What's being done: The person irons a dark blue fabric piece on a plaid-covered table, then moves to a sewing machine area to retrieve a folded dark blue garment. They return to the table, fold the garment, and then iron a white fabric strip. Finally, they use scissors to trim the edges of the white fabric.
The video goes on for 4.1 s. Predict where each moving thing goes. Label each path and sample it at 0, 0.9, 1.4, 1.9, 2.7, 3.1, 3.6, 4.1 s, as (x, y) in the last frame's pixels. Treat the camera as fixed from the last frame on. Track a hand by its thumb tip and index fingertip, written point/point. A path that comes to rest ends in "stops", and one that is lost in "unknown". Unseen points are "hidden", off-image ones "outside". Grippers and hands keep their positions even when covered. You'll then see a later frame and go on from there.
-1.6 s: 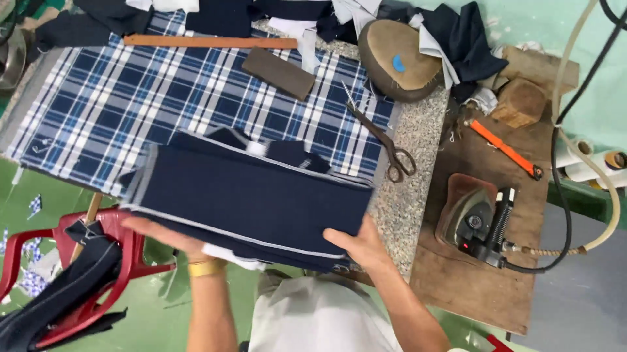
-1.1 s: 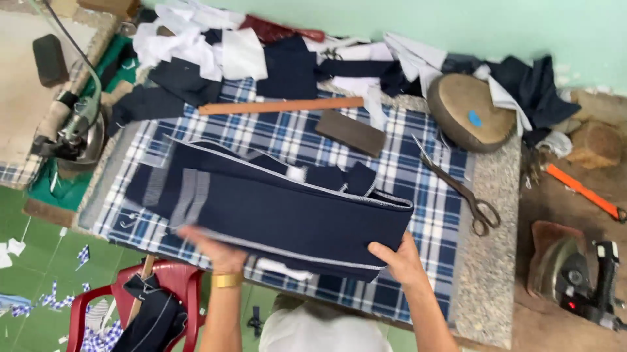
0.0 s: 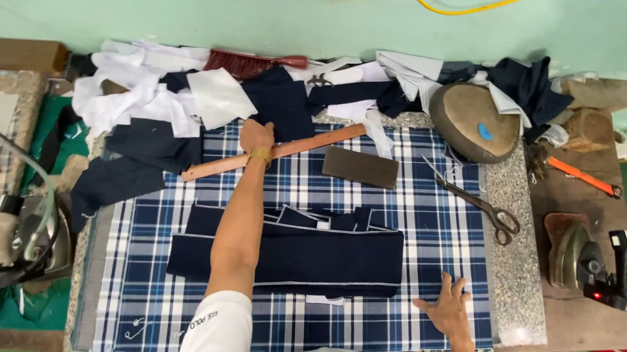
dark blue fabric panel: (278, 103) (320, 199) (320, 250) stops
long dark blue fabric strip: (353, 94) (353, 94) (353, 94) (353, 94) (353, 94) (372, 101) (372, 244) (346, 267)
left hand: (270, 125)/(261, 132) (292, 222)/(290, 189) (296, 269)/(290, 262) (244, 250)/(250, 253) (306, 112)/(294, 99) (336, 130)/(338, 135) outside (222, 317)/(222, 318)
right hand: (414, 300)/(446, 275) (412, 298)/(447, 272) (415, 303)/(446, 278) (416, 286)/(452, 268) (412, 300)/(442, 277) (411, 301)/(443, 277) (356, 281)/(334, 275) (443, 238)/(434, 228)

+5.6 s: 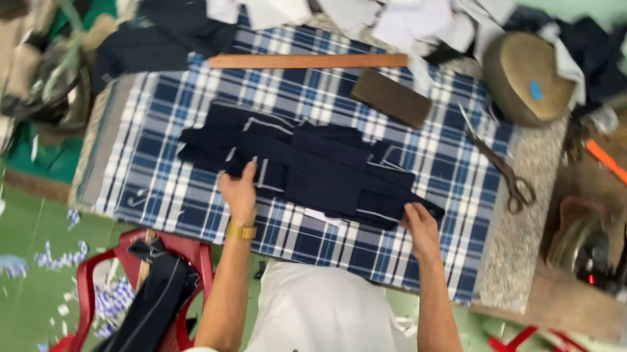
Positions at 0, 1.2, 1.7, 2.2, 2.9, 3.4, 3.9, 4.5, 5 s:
folded dark blue garment: (297, 171) (369, 186) (367, 182) (363, 184) (332, 177) (333, 172) (329, 168) (339, 170) (337, 177)
left hand: (253, 160)/(235, 164) (309, 178)/(296, 169) (313, 182)/(306, 169) (315, 191)/(319, 173) (233, 172)/(231, 167) (237, 137)/(238, 131) (198, 133)/(199, 129) (249, 99)/(241, 102) (299, 200)/(300, 201)
right hand: (406, 205)/(409, 205) (429, 205)/(415, 206) (418, 204)/(430, 205) (367, 186)/(374, 180) (391, 197)/(388, 188) (408, 216)/(403, 210) (407, 224)/(403, 217) (414, 226)/(409, 220) (421, 223)/(416, 218)

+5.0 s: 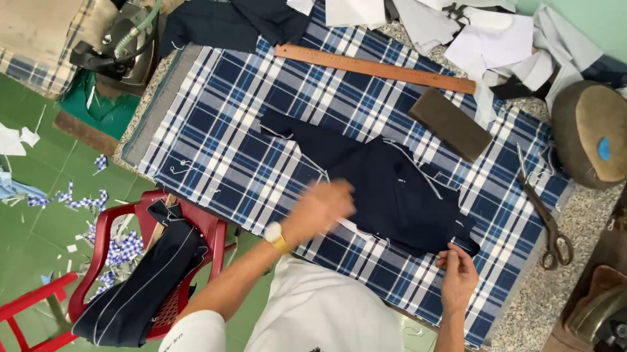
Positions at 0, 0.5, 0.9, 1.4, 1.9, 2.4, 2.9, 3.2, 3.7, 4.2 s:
folded dark blue garment: (382, 188) (384, 189) (378, 178) (383, 180) (385, 185) (380, 178) (388, 185) (413, 206) (407, 203) (394, 194)
left hand: (347, 204)/(346, 205) (295, 112)/(284, 118) (292, 110)/(292, 97) (368, 192)/(377, 185) (360, 179)/(375, 188) (315, 104)/(300, 77) (322, 119)/(317, 103) (413, 185)/(411, 168) (374, 177)/(349, 159) (387, 193)/(368, 176)
right hand: (455, 252)/(450, 245) (454, 253)/(448, 246) (454, 264)/(449, 257) (449, 259)/(444, 253) (455, 274)/(451, 267) (457, 270)/(452, 263) (450, 264)/(448, 256) (446, 254)/(450, 249) (450, 245)/(451, 241) (408, 206)/(417, 204)

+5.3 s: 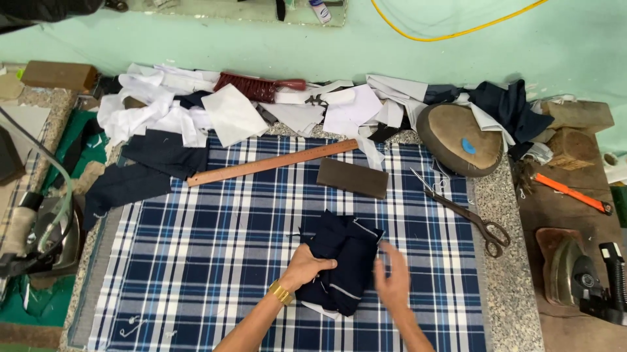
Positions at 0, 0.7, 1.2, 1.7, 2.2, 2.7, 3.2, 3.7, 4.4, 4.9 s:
folded dark blue garment: (341, 262) (298, 85) (297, 104) stops
white fabric strip: (162, 119) (162, 119) (162, 119) (162, 119) (164, 119) (243, 74) (444, 263) (353, 256) (345, 262) (357, 280)
left hand: (336, 263)/(331, 259) (293, 95)/(304, 89) (297, 153)/(299, 138) (209, 153)/(197, 146) (201, 128)/(195, 138) (222, 61)/(227, 75) (367, 279)/(369, 284) (263, 272)/(265, 273) (244, 265)/(244, 266) (188, 280)/(186, 279)
right hand: (377, 261)/(380, 246) (388, 250)/(395, 239) (391, 249)/(398, 238) (393, 243)/(402, 237) (392, 243)/(402, 239) (390, 248)/(396, 238) (395, 254)/(398, 245) (467, 239)/(477, 229) (432, 261)/(438, 257) (440, 293)/(450, 285)

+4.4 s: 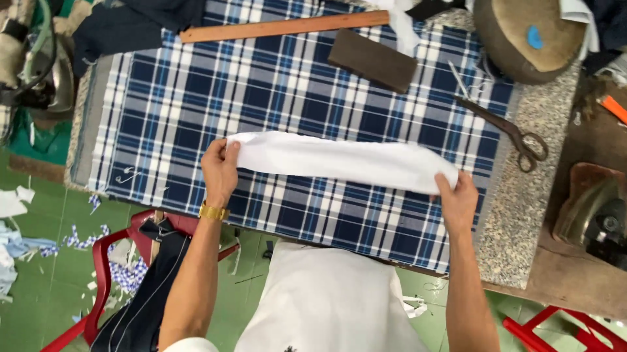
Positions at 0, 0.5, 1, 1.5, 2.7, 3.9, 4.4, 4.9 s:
white fabric strip: (341, 160) (354, 185) (338, 180) (323, 176) (304, 175) stops
steam iron with black handle: (596, 223) (596, 223) (596, 223) (596, 223) (596, 223) (596, 223) (596, 223) (618, 227)
left hand: (234, 143)/(234, 145) (180, 151)/(179, 150) (262, 156)/(248, 134) (235, 143)/(234, 137) (249, 170)/(247, 154) (295, 177)/(294, 149) stops
right hand: (438, 177)/(447, 174) (437, 212)/(450, 207) (398, 186)/(406, 174) (371, 194)/(383, 176) (345, 185)/(357, 165) (379, 189)/(406, 173) (524, 221)/(550, 210) outside

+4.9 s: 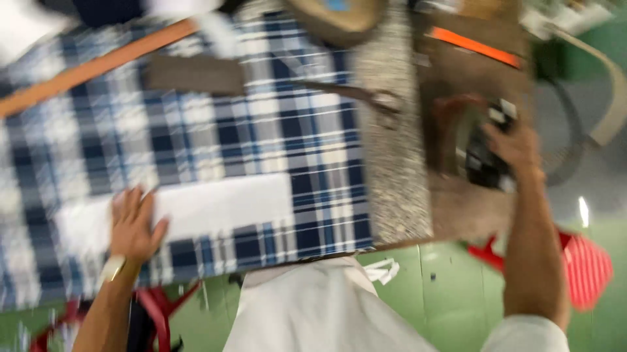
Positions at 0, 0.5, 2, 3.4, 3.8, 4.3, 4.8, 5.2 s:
steam iron with black handle: (487, 147) (464, 185) (335, 190) (96, 190) (164, 193) (308, 185) (295, 190) (173, 200)
left hand: (164, 222)/(151, 194) (162, 221)/(148, 195) (111, 229)/(97, 201) (12, 280)/outside (55, 252)/(18, 240) (99, 226)/(78, 198) (99, 226)/(80, 198) (64, 224)/(45, 201)
right hand: (484, 126)/(503, 112) (438, 162)/(452, 166) (265, 171)/(289, 168) outside (42, 223)/(70, 217) (234, 182)/(258, 177) (206, 206)/(228, 193) (28, 240)/(61, 223)

